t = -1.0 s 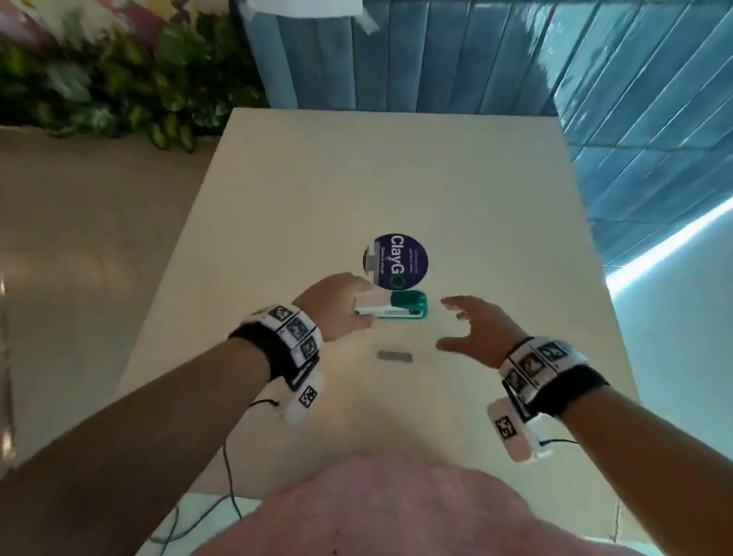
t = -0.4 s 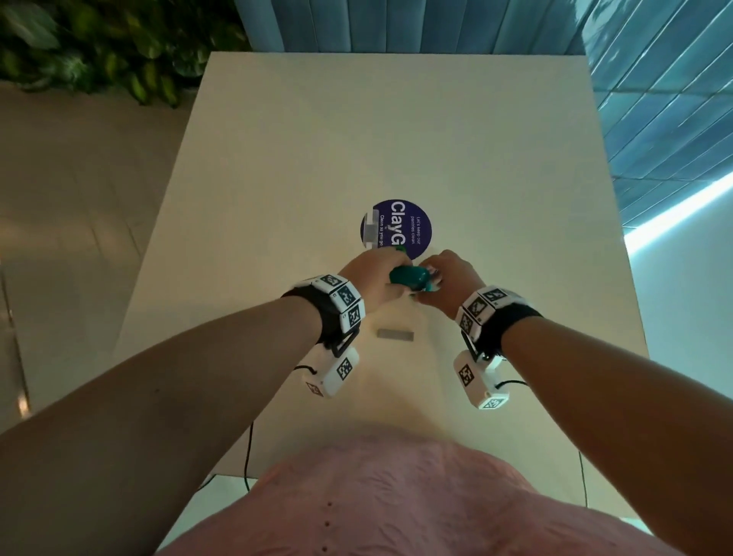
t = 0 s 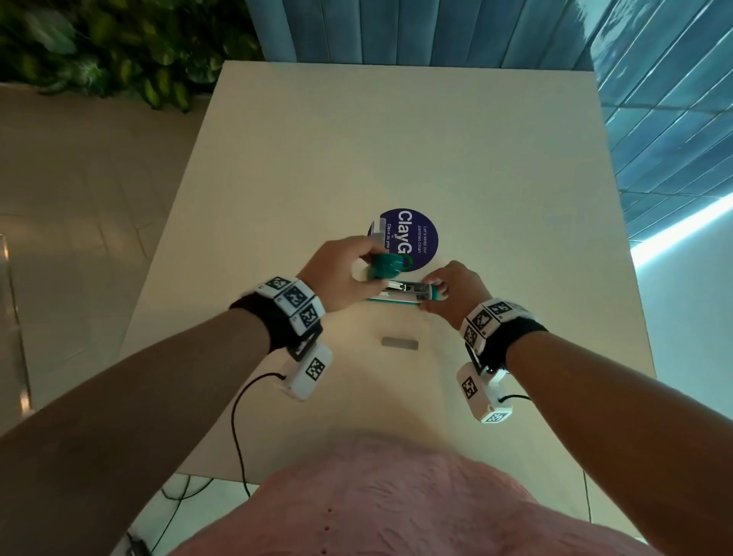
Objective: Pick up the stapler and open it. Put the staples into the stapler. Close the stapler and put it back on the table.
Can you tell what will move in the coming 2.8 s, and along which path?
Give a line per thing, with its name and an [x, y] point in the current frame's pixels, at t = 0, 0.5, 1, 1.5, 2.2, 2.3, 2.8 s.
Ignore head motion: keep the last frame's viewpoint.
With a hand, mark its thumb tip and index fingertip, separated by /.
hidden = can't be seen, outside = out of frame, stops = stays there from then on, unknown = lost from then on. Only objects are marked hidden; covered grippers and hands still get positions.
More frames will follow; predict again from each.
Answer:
teal and white stapler: [401, 288] [378, 290] [373, 290] [370, 289] [371, 290] [370, 290] [380, 287]
gray strip of staples: [400, 343] [400, 343] [400, 343] [407, 303] [409, 290] [403, 291] [409, 290]
left hand: [385, 285]/[387, 260] [309, 300]/[311, 287] [308, 301]/[311, 282] [304, 302]/[308, 281] [305, 301]/[309, 281] [305, 302]/[309, 280] [329, 281]/[330, 254]
right hand: [421, 305]/[424, 283] [419, 306]/[422, 284] [390, 345]/[393, 321] [398, 306]/[395, 302] [404, 291]/[397, 284] [407, 304]/[403, 273] [421, 305]/[422, 282]

